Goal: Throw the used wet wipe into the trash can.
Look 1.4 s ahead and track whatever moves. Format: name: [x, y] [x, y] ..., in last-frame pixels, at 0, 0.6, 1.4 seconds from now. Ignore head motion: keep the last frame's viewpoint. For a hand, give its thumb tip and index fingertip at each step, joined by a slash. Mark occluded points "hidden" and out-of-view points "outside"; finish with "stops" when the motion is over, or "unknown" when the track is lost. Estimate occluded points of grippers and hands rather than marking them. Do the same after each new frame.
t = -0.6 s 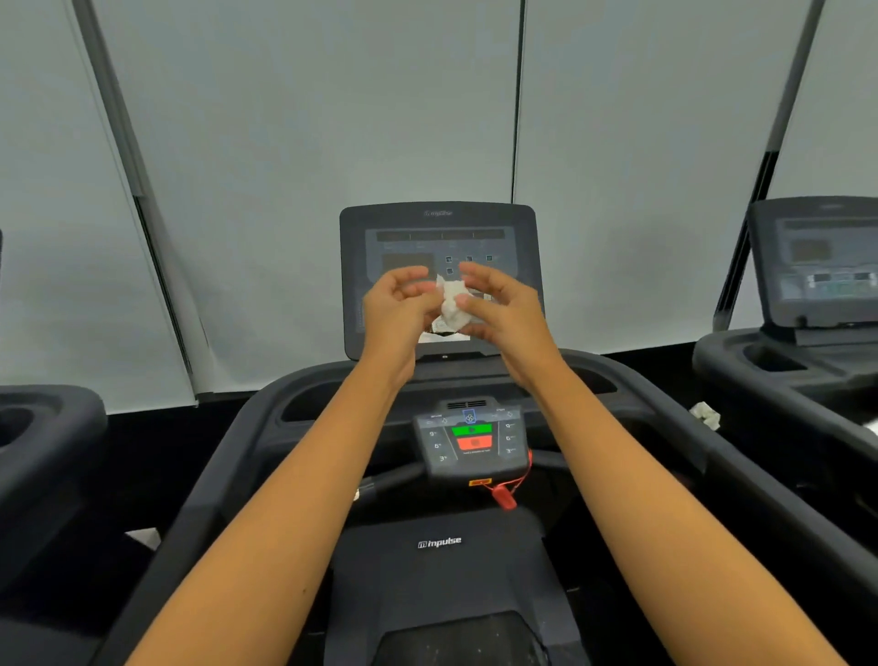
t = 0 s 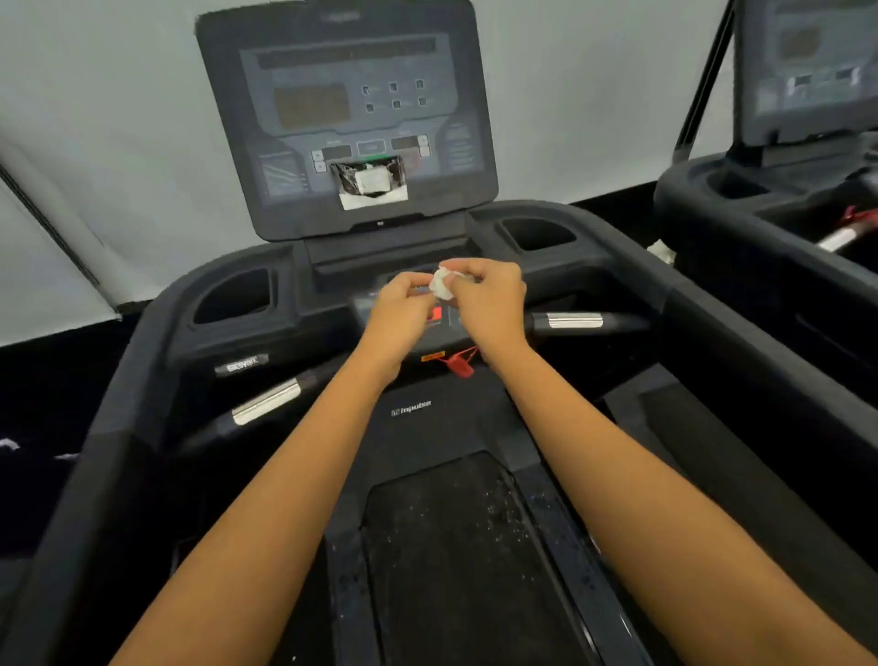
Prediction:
crumpled white wet wipe: [442, 283] [570, 439] [623, 522]
left hand: [434, 293]/[442, 283] [549, 428]/[559, 432] [588, 511]/[589, 496]
right hand: [450, 279]/[442, 267] [580, 441]/[571, 429] [629, 530]/[622, 519]

